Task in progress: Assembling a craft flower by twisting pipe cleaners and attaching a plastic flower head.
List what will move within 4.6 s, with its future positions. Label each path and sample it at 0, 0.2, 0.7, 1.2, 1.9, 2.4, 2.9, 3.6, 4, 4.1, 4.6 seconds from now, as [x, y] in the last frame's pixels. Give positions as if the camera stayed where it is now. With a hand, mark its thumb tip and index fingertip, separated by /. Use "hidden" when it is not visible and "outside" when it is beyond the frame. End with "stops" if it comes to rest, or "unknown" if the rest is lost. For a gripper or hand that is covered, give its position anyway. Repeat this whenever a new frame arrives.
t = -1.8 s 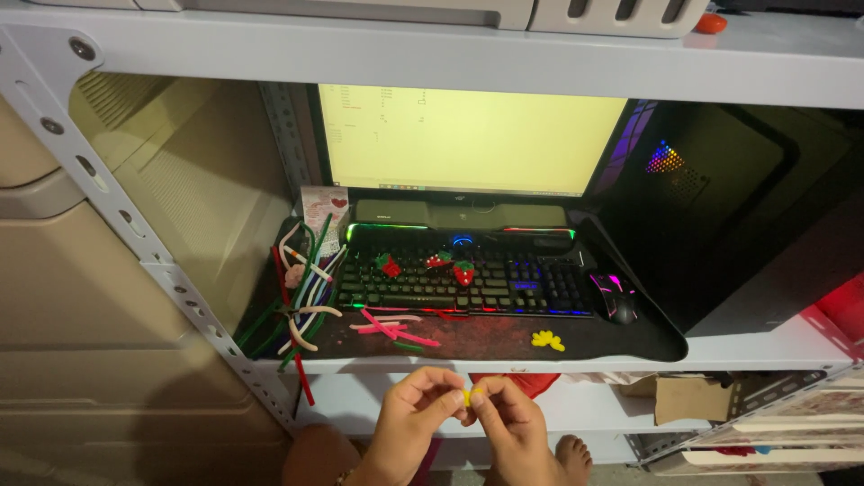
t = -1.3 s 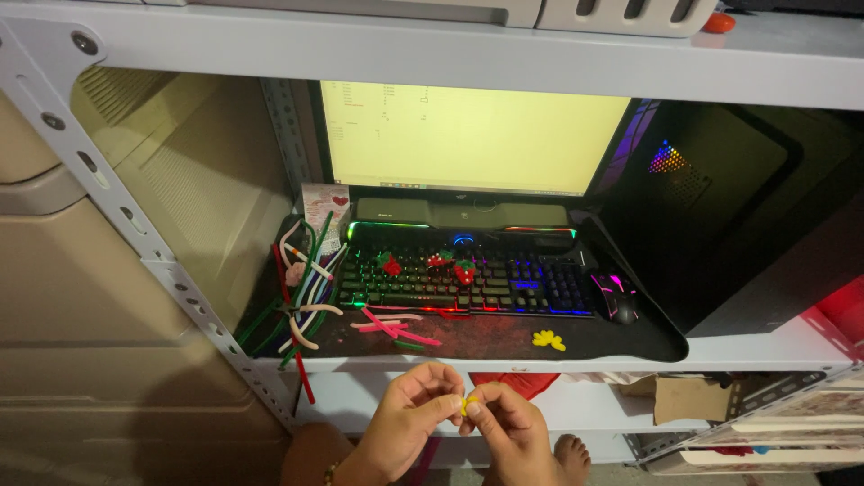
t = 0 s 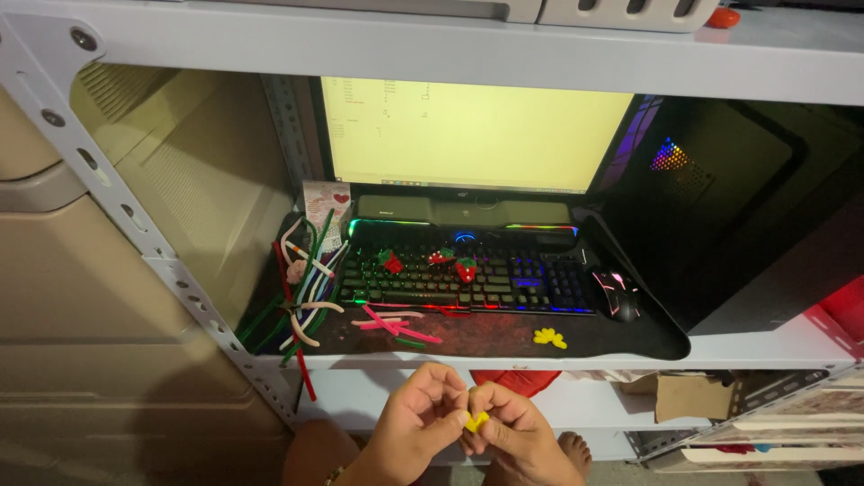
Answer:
small yellow pipe cleaner petal: [477, 421] [478, 422] [480, 422] [480, 426] [479, 426] [475, 403] [475, 398] [479, 398] [477, 412] [476, 411] [477, 395]
left hand: [461, 420]/[463, 390] [463, 421]/[464, 395] [465, 421]/[467, 391] [467, 426]/[467, 399] [467, 426]/[468, 398] [463, 414]/[459, 393] [460, 407]/[467, 398] [464, 403]/[470, 394] [469, 419]/[486, 406] [471, 416]/[480, 406] [470, 404]/[480, 387]
right hand: [481, 423]/[473, 416] [485, 423]/[476, 417] [489, 421]/[475, 411] [487, 416]/[479, 417] [490, 413]/[480, 416] [478, 415]/[474, 407] [481, 405]/[471, 402] [484, 407]/[472, 405] [484, 418]/[476, 423] [482, 419]/[475, 424] [485, 406]/[475, 407]

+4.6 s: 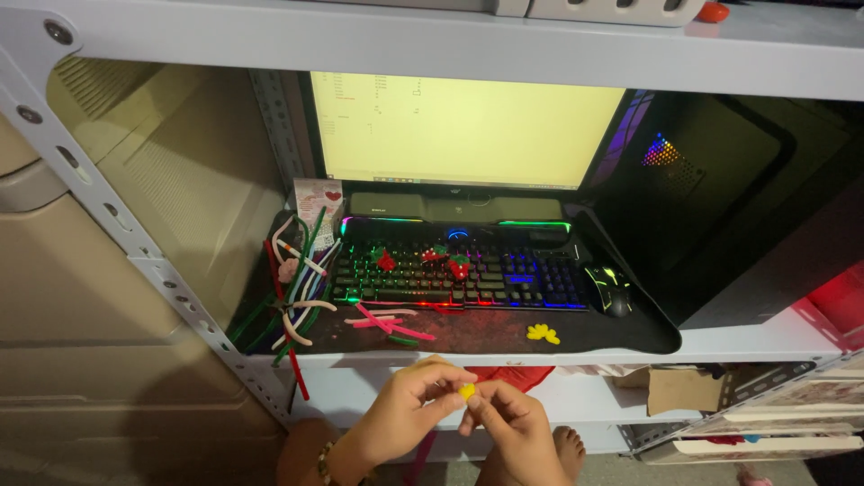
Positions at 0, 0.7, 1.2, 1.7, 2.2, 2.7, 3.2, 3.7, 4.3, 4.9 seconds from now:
small yellow pipe cleaner petal: [467, 392] [520, 366] [551, 338] stops
left hand: [460, 400]/[470, 383] [522, 366]/[521, 361] [534, 335]/[544, 321] [535, 335]/[542, 318] [542, 339]/[545, 330] [539, 339]/[544, 321] [542, 337]/[547, 317] [545, 338]/[549, 321] [543, 337]/[547, 320] [540, 330]/[547, 319]
right hand: [476, 403]/[465, 403] [523, 374]/[521, 372] [556, 349]/[557, 346] [551, 356]/[550, 339] [547, 348]/[551, 339] [568, 344]/[571, 330] [563, 340]/[562, 331] [564, 336]/[561, 324] [571, 328]/[555, 315] [567, 330]/[562, 320]

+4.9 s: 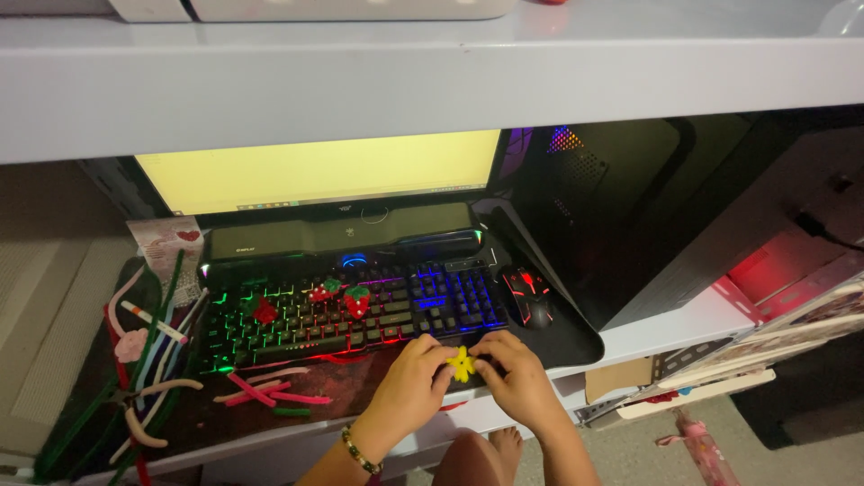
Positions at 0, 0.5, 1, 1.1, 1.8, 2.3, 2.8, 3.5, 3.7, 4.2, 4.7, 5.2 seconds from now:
left hand: [449, 372]/[457, 358] [458, 384]/[460, 355] [458, 386]/[458, 354] [459, 388]/[459, 354] [458, 384]/[455, 352] [462, 387]/[459, 347] [428, 379]/[435, 361] [468, 377]/[474, 346] [466, 378]/[472, 345] [470, 378]/[475, 338] [471, 377]/[478, 339] [460, 377]/[465, 343]
right hand: [480, 367]/[474, 356] [491, 363]/[475, 345] [491, 364]/[479, 354] [488, 365]/[481, 358] [486, 364]/[482, 356] [495, 353]/[485, 347] [531, 371]/[518, 372] [489, 364]/[484, 354] [490, 366]/[486, 357] [489, 362]/[486, 351] [491, 363]/[486, 352] [493, 365]/[489, 358]

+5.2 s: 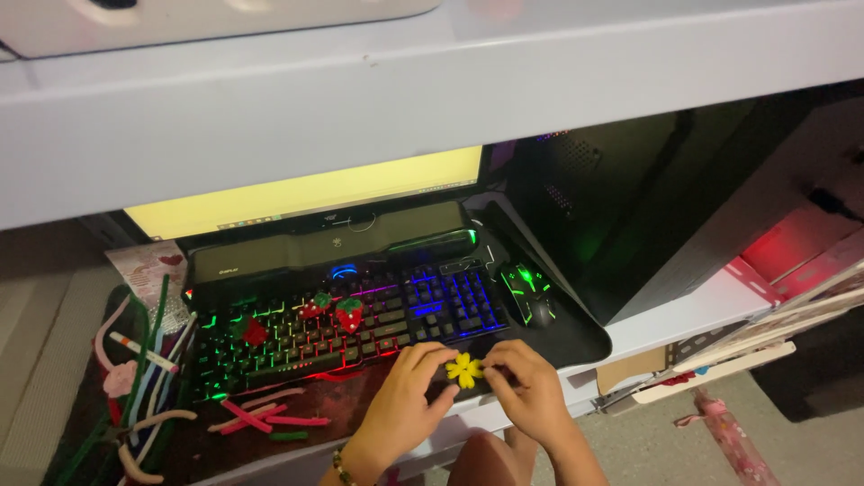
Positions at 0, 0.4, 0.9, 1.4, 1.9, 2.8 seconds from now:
small yellow pipe cleaner petal: [466, 379] [466, 379] [466, 379] [466, 379] [468, 386] [497, 392]
yellow pipe cleaner flower petals cluster: [463, 366] [464, 367] [464, 368] [465, 370] [465, 372] [494, 377]
left hand: [454, 393]/[458, 357] [455, 398]/[458, 366] [461, 394]/[462, 352] [453, 388]/[461, 349] [453, 382]/[461, 347] [443, 409]/[438, 409]
right hand: [490, 376]/[485, 369] [493, 388]/[481, 374] [488, 383]/[484, 365] [489, 380]/[483, 367] [482, 381]/[479, 373] [526, 380]/[518, 372]

